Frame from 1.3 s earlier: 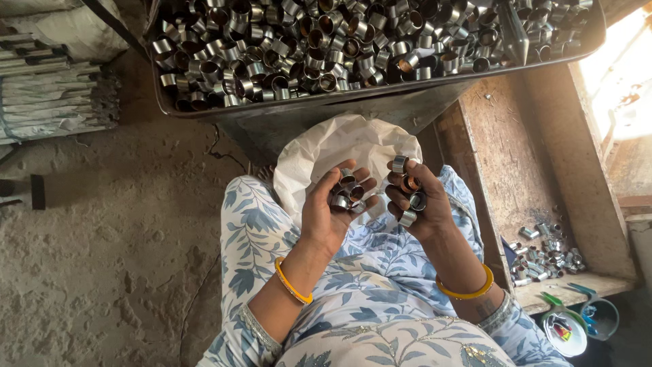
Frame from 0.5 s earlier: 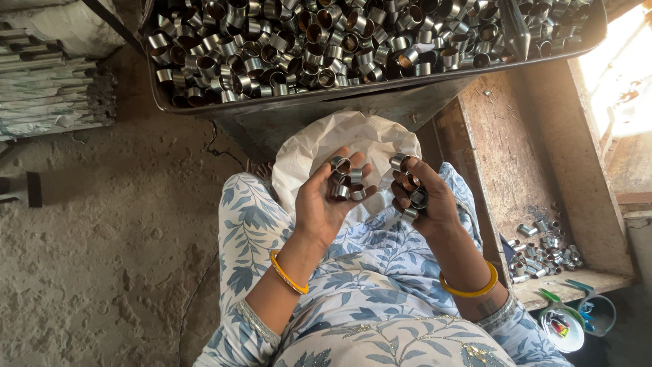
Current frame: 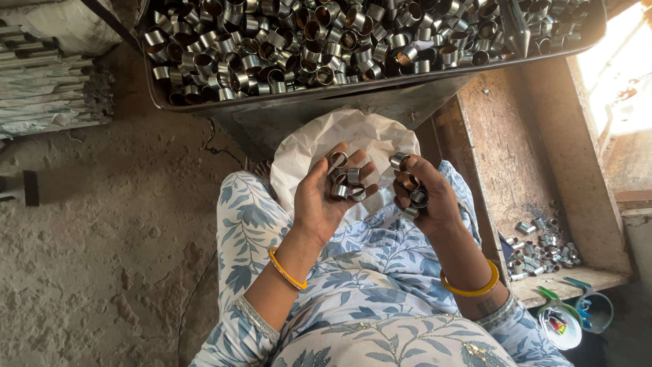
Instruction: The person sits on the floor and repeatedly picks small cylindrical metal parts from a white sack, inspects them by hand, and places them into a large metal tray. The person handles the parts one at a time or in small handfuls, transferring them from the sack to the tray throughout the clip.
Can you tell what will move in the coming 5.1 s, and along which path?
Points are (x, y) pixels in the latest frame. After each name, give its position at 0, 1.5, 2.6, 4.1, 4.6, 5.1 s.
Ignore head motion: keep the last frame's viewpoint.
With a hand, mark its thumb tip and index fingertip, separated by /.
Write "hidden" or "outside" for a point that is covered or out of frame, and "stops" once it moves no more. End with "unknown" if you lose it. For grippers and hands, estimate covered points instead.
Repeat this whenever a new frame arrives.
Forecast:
handful of shiny metal rings: (345, 179) (355, 178) (361, 181) (354, 182) (352, 178) (372, 197)
handful of shiny metal rings: (410, 186) (404, 193) (407, 177) (399, 176) (410, 200) (386, 196)
left hand: (322, 158)/(345, 147) (353, 178)/(360, 149) (347, 162)/(366, 152) (354, 174)/(360, 158) (339, 163)/(352, 155) (340, 168)/(369, 172)
right hand: (413, 161)/(403, 167) (387, 181)/(384, 180) (386, 179)/(389, 167) (387, 177)/(387, 161) (393, 170)/(385, 157) (385, 168)/(376, 164)

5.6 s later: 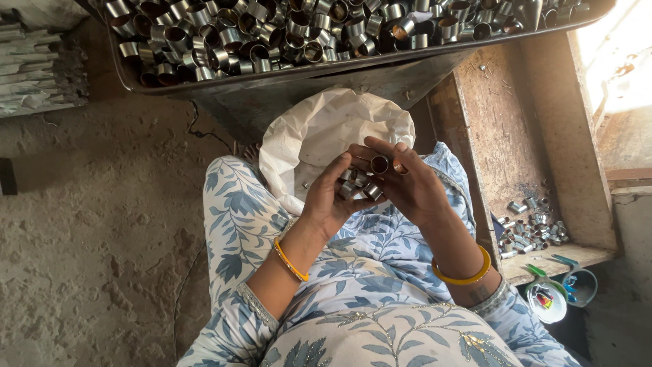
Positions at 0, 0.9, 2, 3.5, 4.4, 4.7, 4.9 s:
handful of shiny metal rings: (359, 185) (349, 174) (336, 172) (336, 172) hidden hidden hidden
left hand: (345, 155)/(366, 157) (339, 165)/(350, 149) (290, 144)/(297, 138) outside (387, 170)/(374, 155) (361, 121)/(363, 106) (316, 38)/(312, 9)
right hand: (401, 145)/(366, 141) (395, 150)/(376, 136) (417, 152)/(416, 140) (391, 145)/(374, 152) (370, 151)/(351, 141) (371, 147)/(355, 149) (371, 149)/(348, 150)

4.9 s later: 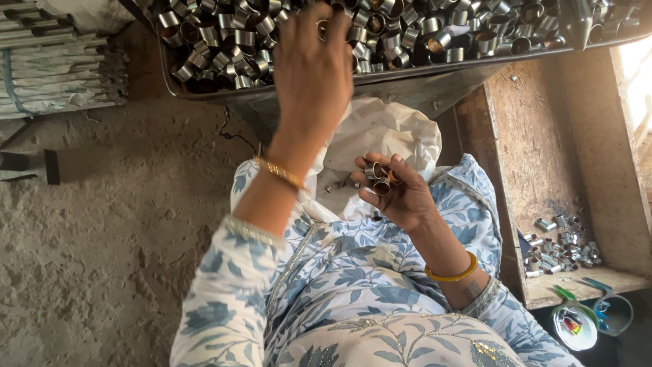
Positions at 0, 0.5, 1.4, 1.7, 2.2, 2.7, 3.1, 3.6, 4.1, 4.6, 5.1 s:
handful of shiny metal rings: (379, 177) (389, 172) (388, 168) (390, 165) (374, 179) hidden hidden hidden hidden hidden hidden
handful of shiny metal rings: hidden hidden hidden hidden hidden hidden hidden (297, 28) (300, 26) (359, 135) (354, 174)
handful of shiny metal rings: hidden hidden hidden hidden hidden hidden hidden (462, 20) (438, 51) (381, 135) (382, 180)
left hand: (347, 49)/(345, 22) (324, 37)/(332, 24) (333, 39)/(325, 41) (378, 118)/(370, 122) (364, 143)/(372, 137) (342, 47)/outside (336, 56)/(314, 13) (317, 20)/(302, 11) outside/(278, 8) (348, 124)/(362, 120) (370, 162)/(369, 148)
right hand: (394, 158)/(371, 158) (414, 145)/(376, 148) (413, 141)/(375, 147) (412, 138)/(374, 144) (385, 157)/(364, 166) (402, 129)/(410, 112) (423, 50)/(441, 18) (459, 23)/(458, 4) (441, 37)/(435, 21) (403, 108)/(372, 111) (404, 152)/(375, 155)

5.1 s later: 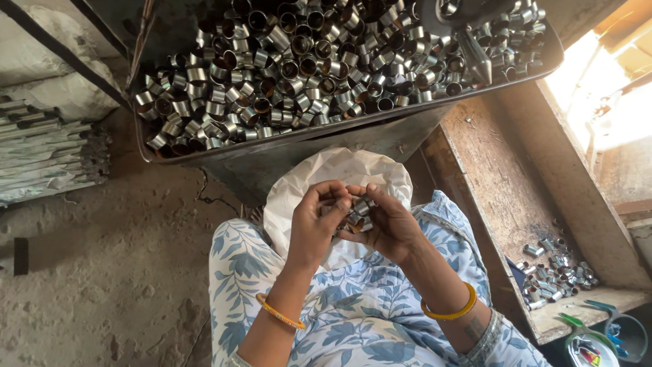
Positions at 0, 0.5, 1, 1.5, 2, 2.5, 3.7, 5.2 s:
handful of shiny metal rings: (331, 209) (328, 211) (313, 205) (318, 217) (372, 231) (387, 234) (366, 209) hidden
left hand: (344, 197)/(342, 185) (340, 200)/(342, 192) (303, 196)/(310, 189) (314, 218)/(321, 204) (358, 222)/(369, 208) (327, 114)/(294, 79) (347, 199)/(343, 182) (279, 59)/(281, 50)
right hand: (375, 185)/(350, 191) (367, 198)/(353, 198) (381, 191)/(355, 196) (369, 193)/(357, 192) (382, 201)/(363, 217) (390, 206)/(370, 221) (384, 177)/(347, 184) (368, 201)/(359, 203)

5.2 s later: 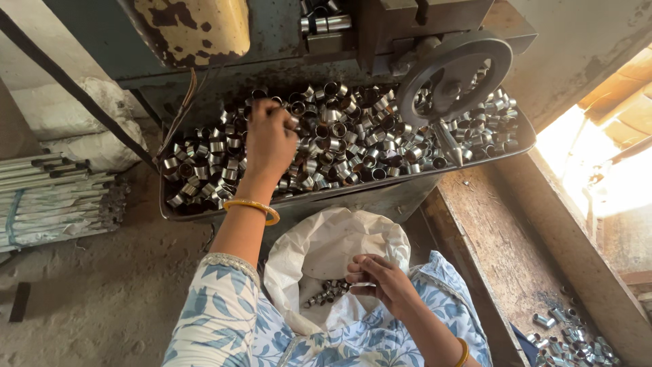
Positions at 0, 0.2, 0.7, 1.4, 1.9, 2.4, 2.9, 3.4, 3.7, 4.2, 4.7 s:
handful of shiny metal rings: (288, 122) (275, 135) (364, 278) (397, 311) (392, 311) (389, 317) (384, 310) (358, 263) (365, 259) hidden hidden
handful of shiny metal rings: hidden hidden hidden hidden hidden hidden (214, 129) (262, 203) (320, 289) (335, 278) (335, 283)
left hand: (287, 132)/(289, 125) (286, 137)/(288, 131) (308, 197)/(306, 190) (250, 147)/(239, 138) (257, 144)/(234, 135) (259, 147)/(238, 138) (226, 125)/(210, 116) (252, 184)/(265, 176) (313, 258)/(328, 261) (316, 260)/(337, 258) (300, 259)/(308, 255)
right hand: (365, 257)/(357, 259) (366, 244)/(349, 254) (360, 254)/(347, 261) (390, 289)/(381, 295) (383, 288)/(375, 296) (380, 292)/(372, 301) (377, 288)/(369, 297) (358, 241)/(340, 241) (371, 242)/(351, 236) (369, 245)/(347, 235) (392, 213)/(413, 185)

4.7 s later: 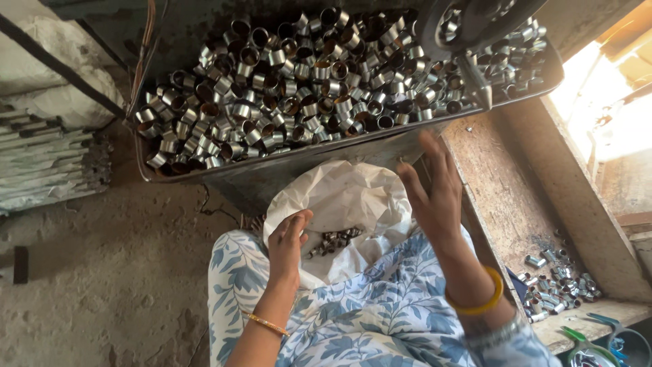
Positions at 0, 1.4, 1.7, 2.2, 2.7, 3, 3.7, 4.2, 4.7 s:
handful of shiny metal rings: hidden hidden hidden hidden hidden (314, 119) (332, 156) (334, 223) (337, 247)
handful of shiny metal rings: hidden hidden hidden hidden hidden (346, 112) (352, 147) (375, 188) hidden
left hand: (298, 218)/(307, 213) (320, 235)/(329, 237) (331, 224)/(340, 226) (338, 195)/(343, 194) (320, 135)/(324, 112) (322, 114)/(322, 105) (325, 128)/(333, 118) (315, 207)/(343, 199) (311, 219)/(344, 209)
right hand: (400, 167)/(424, 135) (433, 65)/(427, 79) (391, 97)/(407, 73) (407, 67)/(396, 76) (334, 125)/(354, 104) (337, 115)/(356, 99) (347, 118)/(337, 121) (393, 146)/(371, 154) (396, 174)/(368, 174)

